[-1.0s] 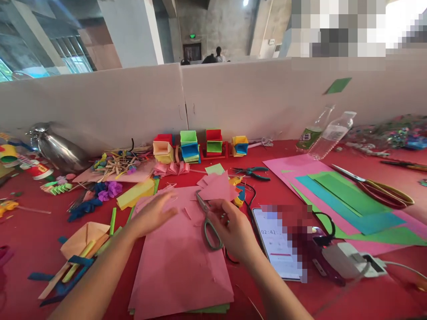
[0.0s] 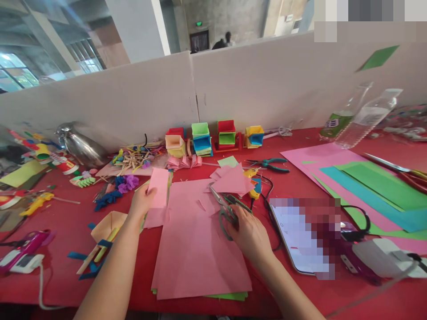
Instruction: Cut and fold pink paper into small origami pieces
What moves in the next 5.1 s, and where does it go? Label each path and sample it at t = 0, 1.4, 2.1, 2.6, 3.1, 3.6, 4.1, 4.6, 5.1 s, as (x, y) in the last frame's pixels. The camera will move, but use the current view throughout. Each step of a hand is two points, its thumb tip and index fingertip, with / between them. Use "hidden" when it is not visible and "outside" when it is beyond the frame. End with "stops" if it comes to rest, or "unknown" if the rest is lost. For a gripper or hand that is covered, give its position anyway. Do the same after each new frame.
grey-handled scissors: (225, 210) (240, 204) (232, 210) (237, 196) (240, 189) (242, 192) stops
large pink paper sheet: (199, 242) (199, 242) (199, 242) (199, 242) (200, 238) (193, 224) (176, 224) (192, 244) (195, 243)
narrow pink paper rectangle: (158, 188) (158, 206) (152, 207) stops
left hand: (159, 189)/(159, 188) (156, 207)/(151, 193) (179, 226)/(176, 213) (168, 250)/(163, 239) (168, 239)/(165, 242) (181, 218)/(176, 215) (145, 223)/(129, 200) (152, 257)/(160, 234) (160, 251)/(163, 237)
right hand: (229, 219)/(229, 209) (242, 213)/(245, 200) (237, 223)/(236, 214) (241, 206)/(243, 200) (242, 196)/(243, 192) (210, 266)/(199, 228) (233, 254)/(208, 229) (248, 274)/(223, 264) (231, 245)/(228, 235)

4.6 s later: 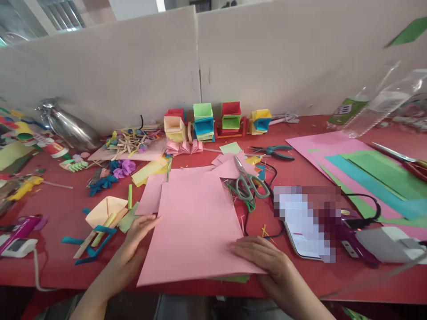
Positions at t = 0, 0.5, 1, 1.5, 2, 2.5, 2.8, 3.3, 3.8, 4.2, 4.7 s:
left hand: (152, 244)/(160, 221) (161, 237)/(163, 223) (177, 262)/(187, 237) (189, 269)/(200, 248) (186, 269)/(201, 248) (188, 270)/(201, 249) (187, 271)/(201, 249) (186, 270)/(201, 249) (191, 276)/(203, 251) (193, 280)/(204, 252) (201, 297)/(207, 253)
right hand: (253, 260)/(227, 251) (236, 232)/(232, 222) (228, 230)/(220, 224) (226, 225)/(220, 220) (226, 224)/(220, 217) stops

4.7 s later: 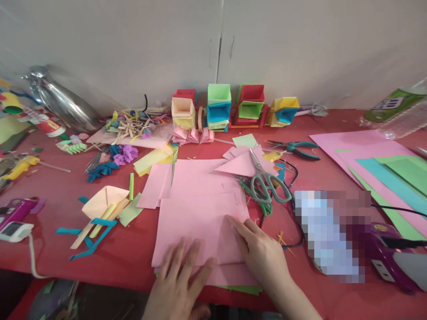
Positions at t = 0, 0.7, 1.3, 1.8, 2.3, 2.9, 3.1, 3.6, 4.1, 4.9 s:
large pink paper sheet: (199, 229) (199, 230) (201, 235) (201, 235) (204, 229) (204, 229) (202, 238) (193, 237) (195, 230) (193, 185)
green and black utility knife: (260, 199) (260, 199) (260, 199) (260, 199) (260, 199) (265, 206) (265, 246) (242, 255) (300, 249) (279, 241)
left hand: (205, 301)/(215, 259) (202, 306)/(213, 260) (201, 295)/(211, 259) (163, 302)/(156, 265) (192, 274)/(202, 248) (192, 277)/(201, 242) (184, 282)/(194, 248) (206, 253)/(209, 222) (213, 227)/(213, 205) (201, 161)/(205, 161)
right hand: (239, 228)/(231, 218) (241, 286)/(227, 274) (228, 291)/(217, 267) (237, 294)/(221, 270) (278, 200)/(272, 197) (276, 219)/(283, 206) (291, 257)/(281, 244) (266, 274)/(266, 268) (315, 276)/(295, 262) (289, 268)/(280, 248)

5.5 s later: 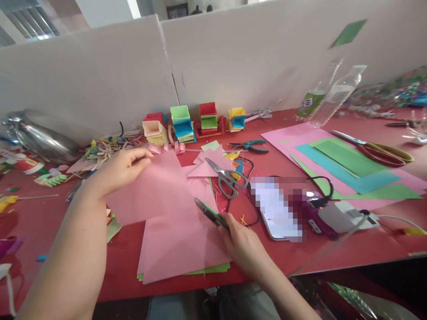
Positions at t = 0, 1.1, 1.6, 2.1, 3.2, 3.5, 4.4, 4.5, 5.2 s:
large pink paper sheet: (150, 188) (175, 220) (176, 214) (173, 220) stops
green and black utility knife: (215, 218) (236, 227) (237, 247) (241, 256) (235, 245) (235, 248) (235, 252) (235, 253) (231, 258)
left hand: (151, 161)/(155, 162) (181, 194)/(181, 194) (180, 191)/(179, 185) (176, 250)/(183, 211) (187, 241)/(200, 218) unknown
right hand: (225, 227)/(220, 219) (245, 243)/(241, 231) (248, 254)/(239, 244) (258, 261)/(245, 249) (257, 251)/(240, 235) (259, 257)/(242, 239) (259, 264)/(242, 243) (259, 266)/(242, 244) (250, 275)/(236, 250)

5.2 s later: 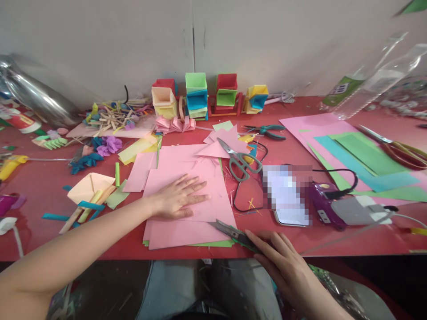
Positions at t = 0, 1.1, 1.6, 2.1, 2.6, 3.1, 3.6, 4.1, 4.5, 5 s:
green and black utility knife: (240, 237) (232, 245) (231, 244) (228, 242) (221, 239) (234, 232) (234, 230) (232, 233) (228, 232) (222, 232)
right hand: (257, 254)/(245, 230) (247, 265)/(237, 241) (248, 261)/(236, 240) (244, 258)/(231, 238) (238, 254)/(225, 237) (251, 242)/(237, 228) (254, 239)/(237, 225) (249, 241)/(233, 227) (246, 242)/(230, 228) (242, 241)/(226, 229)

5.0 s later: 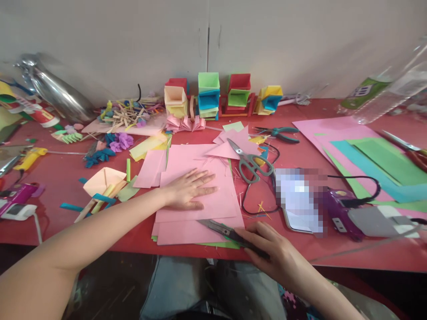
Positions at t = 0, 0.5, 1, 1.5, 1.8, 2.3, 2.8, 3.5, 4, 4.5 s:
green and black utility knife: (231, 234) (229, 233) (229, 233) (223, 234) (220, 233) (217, 238) (235, 236) (268, 231) (273, 240) (257, 250)
right hand: (252, 245)/(235, 231) (251, 247)/(234, 233) (247, 243)/(231, 230) (243, 245)/(226, 230) (242, 246)/(224, 231) (241, 250)/(223, 235) (256, 250)/(241, 232) (282, 249)/(272, 226) (290, 262)/(279, 238) (275, 268)/(263, 245)

